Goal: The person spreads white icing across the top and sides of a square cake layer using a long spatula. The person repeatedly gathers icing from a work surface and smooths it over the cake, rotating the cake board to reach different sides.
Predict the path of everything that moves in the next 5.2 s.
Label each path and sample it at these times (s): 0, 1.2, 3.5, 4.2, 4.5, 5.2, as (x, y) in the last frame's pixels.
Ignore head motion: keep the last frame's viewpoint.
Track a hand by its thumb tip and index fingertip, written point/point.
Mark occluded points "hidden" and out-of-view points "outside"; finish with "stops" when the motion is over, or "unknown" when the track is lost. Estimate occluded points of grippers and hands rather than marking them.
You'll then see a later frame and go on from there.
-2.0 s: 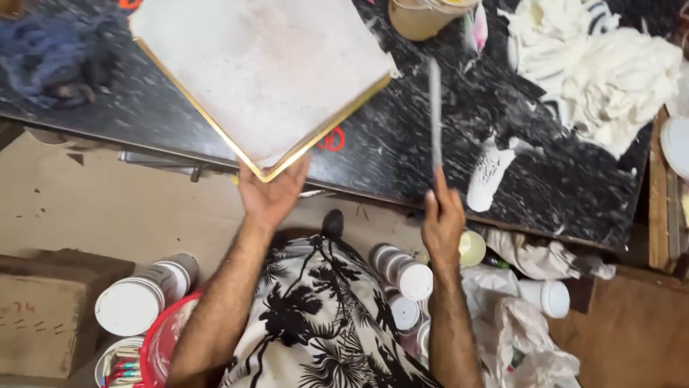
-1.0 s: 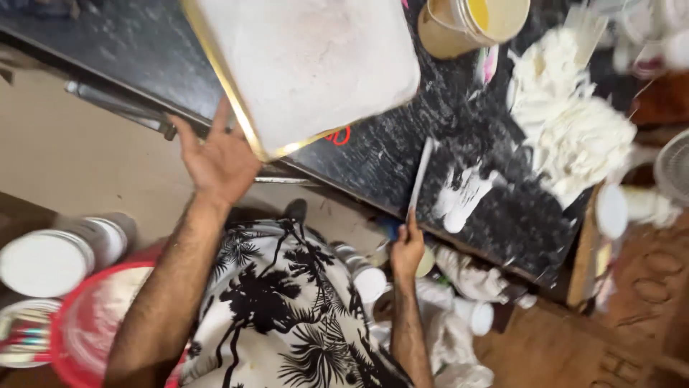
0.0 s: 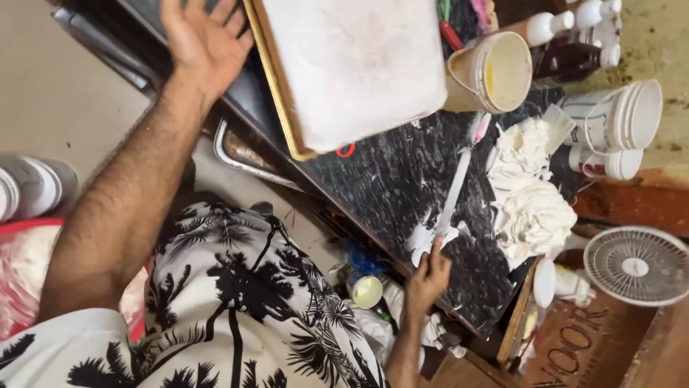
square iced cake on gold board: (350, 48) (352, 53) (314, 55) stops
long icing spatula with blue handle: (450, 207) (403, 207) (435, 247) (385, 235) (441, 249) (492, 315)
left hand: outside (174, 44)/(244, 43) (321, 202)/(322, 176) (315, 200)/(317, 170) (313, 202)/(313, 172) (282, 183)/(277, 152)
right hand: (417, 255)/(427, 242) (420, 250)/(415, 229) (397, 281)/(409, 267) (379, 281)/(385, 268) (429, 285)/(435, 276) (468, 336)/(479, 326)

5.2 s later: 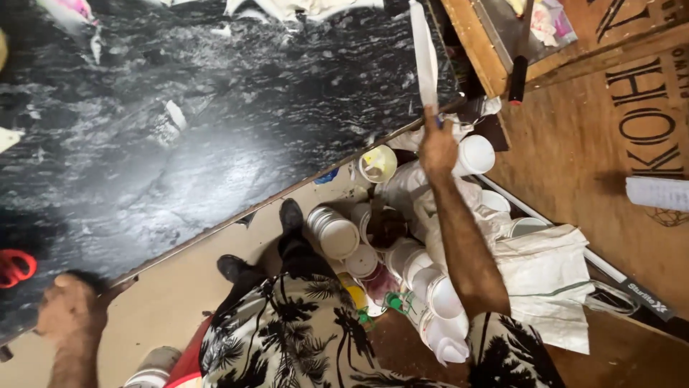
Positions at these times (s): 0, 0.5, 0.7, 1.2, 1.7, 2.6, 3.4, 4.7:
long icing spatula with blue handle: (427, 78) (253, 150) (259, 161) (319, 150) (317, 120) (392, 99) outside (359, 54)
left hand: (124, 291)/(70, 296) (123, 288)/(74, 283) (128, 290)/(81, 282) (135, 283)/(79, 280) (101, 281)/(99, 278) (109, 289)/(69, 286) (90, 293)/(66, 295) (94, 282)/(82, 284)
right hand: (432, 130)/(430, 107) (285, 198)/(274, 180) (285, 207)/(283, 182) (335, 196)/(337, 196) (326, 162)/(326, 148) (399, 137)/(402, 119) outside (370, 107)/(373, 82)

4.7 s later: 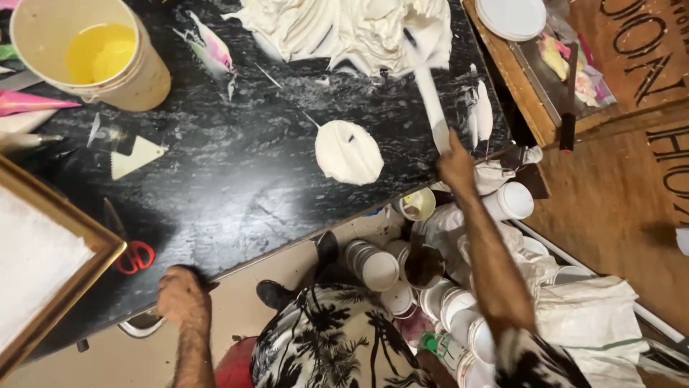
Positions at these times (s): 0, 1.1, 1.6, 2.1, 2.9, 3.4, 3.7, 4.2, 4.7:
square iced cake on gold board: (32, 259) (32, 259) (32, 259) (32, 259) (32, 259) (32, 259) (32, 259) (32, 259) (18, 234)
long icing spatula with blue handle: (433, 108) (396, 168) (319, 190) (390, 174) (373, 196) (374, 161) (395, 163) (314, 189) (354, 192)
left hand: (182, 281)/(173, 281) (188, 270)/(183, 271) (197, 272)/(188, 270) (188, 290)/(175, 279) (192, 272)/(186, 269) (206, 271)/(194, 273) (196, 270)/(194, 272) (202, 277)/(191, 273) outside
right hand: (438, 151)/(441, 131) (406, 205)/(398, 177) (348, 228)/(328, 204) (409, 211)/(404, 208) (392, 226)/(377, 201) (369, 199)/(371, 189) (389, 206)/(397, 207) (334, 230)/(334, 225) (358, 223)/(360, 201)

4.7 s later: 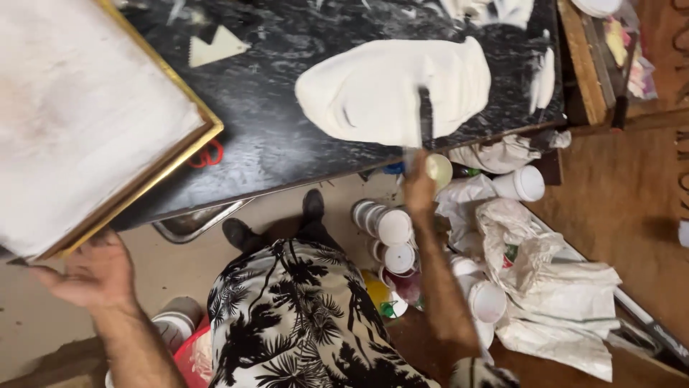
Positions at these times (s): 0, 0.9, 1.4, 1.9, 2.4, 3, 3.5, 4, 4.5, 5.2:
square iced cake on gold board: (70, 113) (50, 100) (111, 153) (79, 117) (89, 114) (101, 126) (106, 141) (93, 121) (114, 119) (123, 116)
long icing spatula with blue handle: (413, 135) (349, 127) (422, 144) (309, 147) (193, 136) (197, 180) (399, 147) (238, 112) (196, 172) (266, 114)
left hand: (27, 268)/(54, 221) outside (73, 230)/(81, 258) outside/(8, 199) outside/(10, 192) outside/(9, 195) outside/(29, 187) outside/(16, 198) outside/(18, 194) (53, 265)/(128, 201)
right hand: (410, 165)/(417, 144) (356, 172)/(362, 153) (442, 191)/(438, 173) (330, 197)/(326, 167) (264, 188)/(239, 164) (264, 206)/(232, 188) (404, 186)/(405, 168) (292, 166)/(277, 138) (260, 205)/(227, 186) (310, 177)/(293, 155)

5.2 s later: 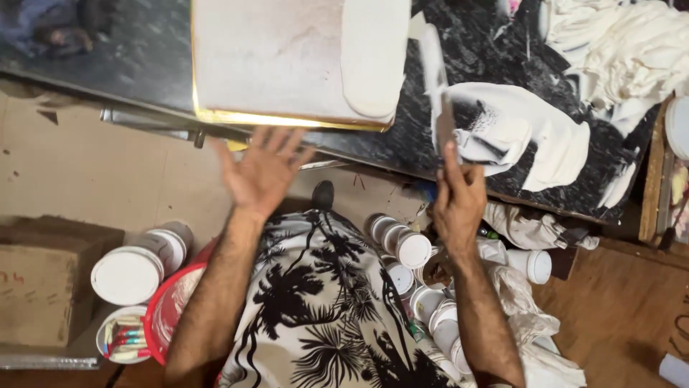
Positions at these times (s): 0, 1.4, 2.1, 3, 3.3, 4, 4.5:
square iced cake on gold board: (298, 43) (286, 46) (293, 34) (293, 50) (295, 45) (276, 13) (276, 13)
long icing spatula with blue handle: (439, 102) (476, 167) (372, 100) (440, 90) (421, 110) (516, 197) (523, 173)
left hand: (205, 140)/(273, 116) (238, 105)/(250, 59) (175, 97)/(213, 65) (286, 153)/(275, 108) (312, 179)/(301, 118) (314, 163)/(304, 129) (318, 165)/(302, 120)
right hand: (440, 171)/(445, 147) (475, 193)/(475, 180) (401, 163)/(396, 132) (436, 155)/(442, 129) (424, 175)/(430, 148) (497, 216)/(514, 209) (515, 184)/(533, 177)

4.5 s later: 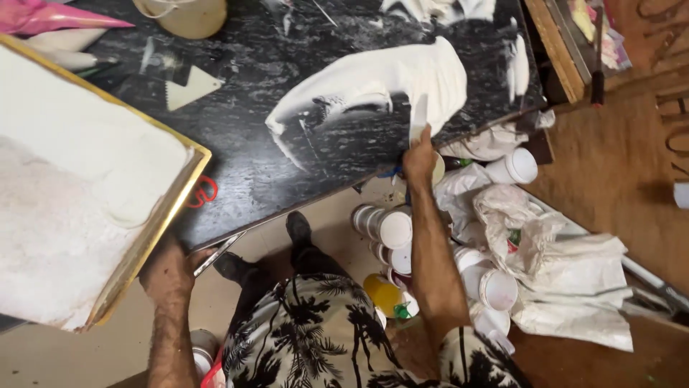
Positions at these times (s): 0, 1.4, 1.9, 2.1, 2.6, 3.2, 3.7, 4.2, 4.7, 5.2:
square iced cake on gold board: (70, 183) (70, 183) (70, 183) (70, 183) (70, 183) (67, 211) (64, 186) (71, 185) (87, 185) (80, 183)
long icing spatula with blue handle: (418, 124) (419, 146) (318, 186) (353, 144) (323, 187) (357, 205) (205, 164) (207, 183) (177, 253) (243, 183)
left hand: (214, 254)/(169, 228) (215, 250)/(175, 231) (209, 241)/(176, 227) (212, 241)/(174, 223) (209, 249)/(169, 233) (63, 323)/(84, 269) outside/(8, 276) outside/(11, 275) (4, 329)/(36, 268) (173, 298)/(125, 253)
right hand: (416, 139)/(429, 121) (421, 177)/(431, 157) (337, 203)/(334, 189) (356, 189)/(354, 162) (347, 215)/(340, 213) (370, 226)/(362, 212) (263, 203)/(238, 181) (255, 212)/(229, 194) (249, 273)/(215, 262) (294, 234)/(275, 214)

